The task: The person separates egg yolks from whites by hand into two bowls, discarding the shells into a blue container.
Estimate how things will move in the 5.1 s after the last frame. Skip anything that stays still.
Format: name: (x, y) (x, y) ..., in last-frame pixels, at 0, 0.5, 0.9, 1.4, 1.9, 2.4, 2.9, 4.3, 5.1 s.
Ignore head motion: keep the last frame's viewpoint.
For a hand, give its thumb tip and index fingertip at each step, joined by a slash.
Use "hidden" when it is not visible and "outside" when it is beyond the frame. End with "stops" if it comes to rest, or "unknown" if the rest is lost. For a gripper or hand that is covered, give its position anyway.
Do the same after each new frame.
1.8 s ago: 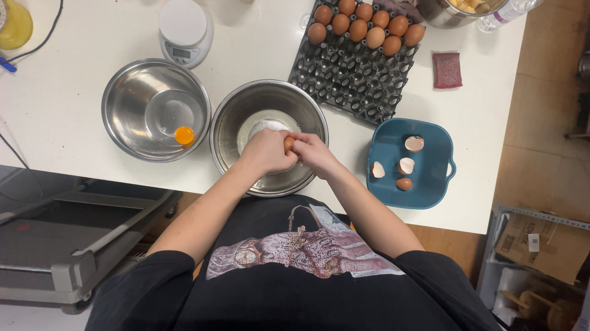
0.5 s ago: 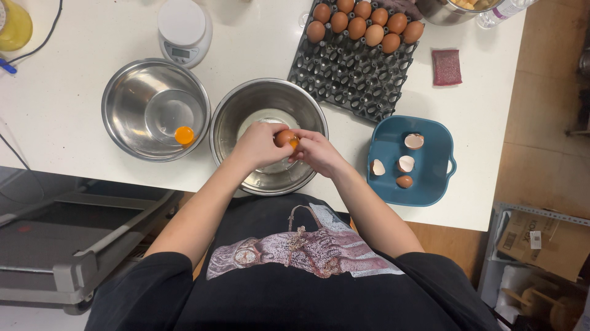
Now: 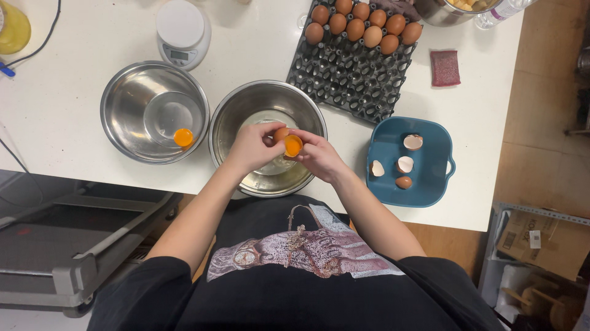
brown eggshell half: (281, 135) (268, 137) (262, 137) (324, 136) (414, 139) stops
brown eggshell half: (292, 147) (293, 148) (293, 147) (294, 144) (295, 140) (280, 135) (280, 126) (314, 138) (391, 167)
orange egg yolk: (292, 145) (294, 146) (293, 145) (292, 142) (292, 139) (273, 138) (266, 136) (273, 136) (280, 138)
left hand: (282, 144)/(284, 128) (268, 148)/(268, 127) (261, 148)/(262, 128) (334, 154)/(336, 128) (291, 113)/(294, 105) (259, 117)/(282, 127) (263, 113)/(278, 125) (272, 114)/(285, 125) (271, 117)/(287, 123)
right hand: (302, 152)/(287, 131) (303, 154)/(289, 132) (300, 152)/(288, 133) (296, 146)/(289, 135) (297, 146)/(293, 126) (277, 144)/(280, 126) (277, 140)/(283, 118) (305, 150)/(316, 131) (307, 128)/(293, 128)

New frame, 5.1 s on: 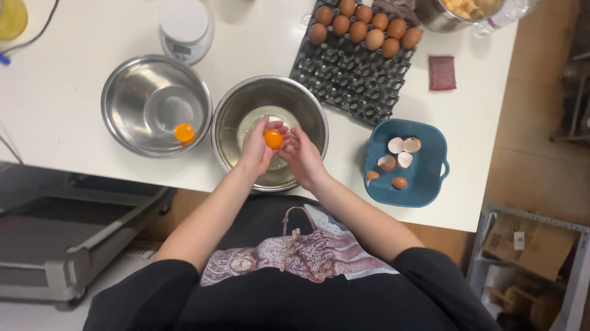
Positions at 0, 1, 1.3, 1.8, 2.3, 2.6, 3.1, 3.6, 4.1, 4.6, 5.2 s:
orange egg yolk: (273, 139) (280, 144) (278, 146) (275, 147) (260, 141) (256, 141) (256, 141) (263, 144) (271, 145) (272, 141) (266, 149)
left hand: (264, 118)/(281, 124) (255, 133)/(269, 133) (259, 134)/(275, 138) (255, 129)/(280, 130) (240, 125)/(263, 125) (236, 125)/(258, 124) (237, 124)/(259, 123) (252, 123)/(271, 128) (257, 119)/(274, 124) (257, 123)/(272, 134) (259, 124)/(276, 135)
right hand: (300, 129)/(287, 129) (293, 122)/(273, 131) (290, 125)/(271, 131) (304, 122)/(283, 122) (313, 126)/(299, 127) (308, 121)/(292, 127) (297, 142)/(292, 125) (292, 130)/(282, 129) (287, 131)/(267, 130) (294, 127)/(271, 129) (294, 126)/(275, 126)

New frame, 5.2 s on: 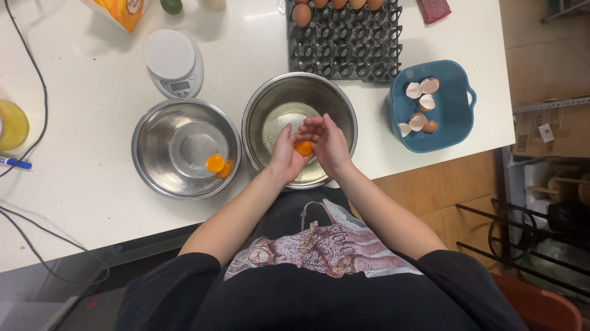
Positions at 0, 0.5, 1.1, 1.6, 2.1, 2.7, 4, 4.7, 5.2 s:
orange egg yolk: (304, 147) (296, 136) (309, 143) (312, 140) (301, 146) (301, 143) (274, 144) (201, 156) (199, 144)
left hand: (288, 126)/(308, 130) (282, 120)/(303, 122) (285, 121)/(304, 123) (286, 127)/(299, 131) (287, 128)/(306, 128) (288, 117)/(305, 120) (256, 130)/(275, 129) (179, 130)/(194, 141) (247, 126)/(259, 125)
right hand: (328, 116)/(308, 123) (337, 122)/(321, 122) (326, 125)/(305, 130) (329, 120)/(307, 127) (319, 127)/(305, 124) (323, 119)/(295, 125) (346, 115)/(320, 120) (335, 122)/(317, 129) (318, 134)/(311, 128)

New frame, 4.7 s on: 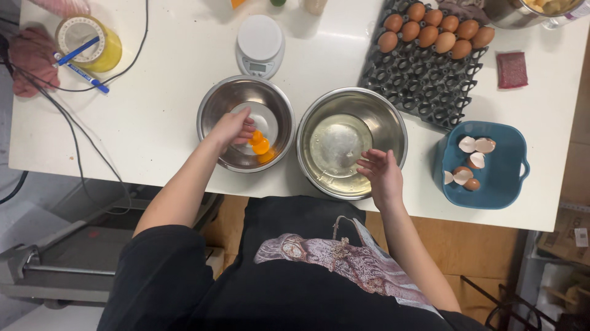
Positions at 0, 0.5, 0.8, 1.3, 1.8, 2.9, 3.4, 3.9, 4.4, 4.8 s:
orange egg yolk: (255, 138) (275, 137) stops
brown egg (shell): (387, 41) (387, 41) (387, 41) (387, 41) hidden (465, 178) (443, 172) (461, 167) (414, 153) (406, 149)
left hand: (246, 108)/(252, 122) (314, 126)/(324, 129) (350, 160)/(357, 162) (376, 156)/(380, 154) (369, 161)/(372, 155) (379, 159)/(383, 157) (385, 166)/(388, 164) (389, 164)/(392, 160) (413, 157)/(422, 139) (401, 154)/(406, 138)
right hand: (392, 153)/(371, 153) (373, 158)/(367, 150) (457, 169)/(450, 163) (429, 120)/(432, 112) (385, 44)/(380, 38) (452, 179)/(466, 173) (432, 177)/(452, 163) (456, 168)/(465, 160) (426, 147)/(402, 149) (407, 154)/(403, 143)

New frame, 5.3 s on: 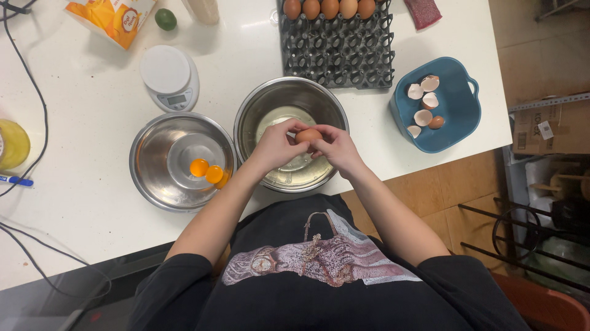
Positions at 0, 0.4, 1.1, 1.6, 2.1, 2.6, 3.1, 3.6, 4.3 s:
brown egg (shell): (309, 138) (307, 138) (307, 136) (305, 136) (310, 138) (316, 137) (325, 131) (330, 134) (320, 138)
brown eggshell half: hidden hidden hidden hidden (299, 130) (290, 123) (287, 129) (290, 130) (334, 124)
orange egg yolk: hidden hidden hidden (310, 135) (312, 135) (317, 136) (324, 131) (329, 134) (315, 137)
left hand: (306, 144)/(309, 129) (304, 145)/(306, 130) (307, 141)/(304, 129) (307, 136)/(306, 126) (304, 131)/(308, 121) (292, 128)/(295, 116) (290, 140)/(292, 122) (296, 141)/(294, 122) (350, 136)/(346, 114)
right hand: (312, 140)/(307, 131) (312, 143)/(306, 131) (311, 140)/(306, 127) (314, 140)/(304, 127) (319, 142)/(307, 123) (323, 143)/(311, 121) (332, 140)/(321, 116) (336, 142)/(326, 118) (320, 139)/(306, 131)

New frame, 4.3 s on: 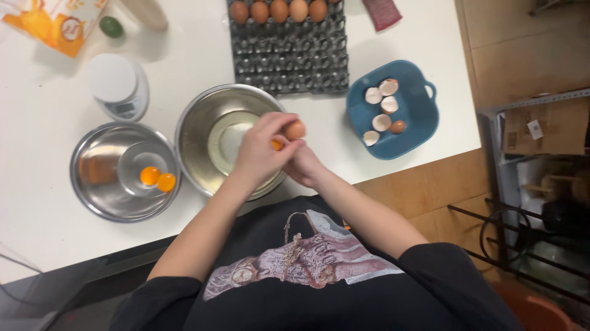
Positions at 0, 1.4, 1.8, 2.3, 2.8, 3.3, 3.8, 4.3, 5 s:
brown egg (shell): (277, 144) (250, 145) (257, 143) (266, 138) (271, 135) (273, 151) (296, 137) (331, 130) (377, 121)
brown eggshell half: (294, 130) (374, 105) stops
orange egg yolk: (276, 143) (243, 150) (238, 150) (239, 151) (238, 150) (241, 151) (239, 148) (236, 150) (245, 151)
left hand: (300, 143)/(294, 120) (228, 132)/(249, 134) (228, 131)/(246, 134) (227, 131)/(246, 134) (227, 132)/(246, 134) (229, 131)/(248, 134) (224, 131)/(242, 132) (221, 134)/(239, 133) (226, 128)/(242, 128)
right hand: (279, 145)/(268, 137) (250, 155)/(249, 135) (258, 155)/(255, 133) (270, 152)/(262, 129) (274, 151)/(267, 127) (276, 162)/(269, 141) (294, 146)/(300, 125) (337, 128)/(339, 102) (256, 127)/(241, 134)

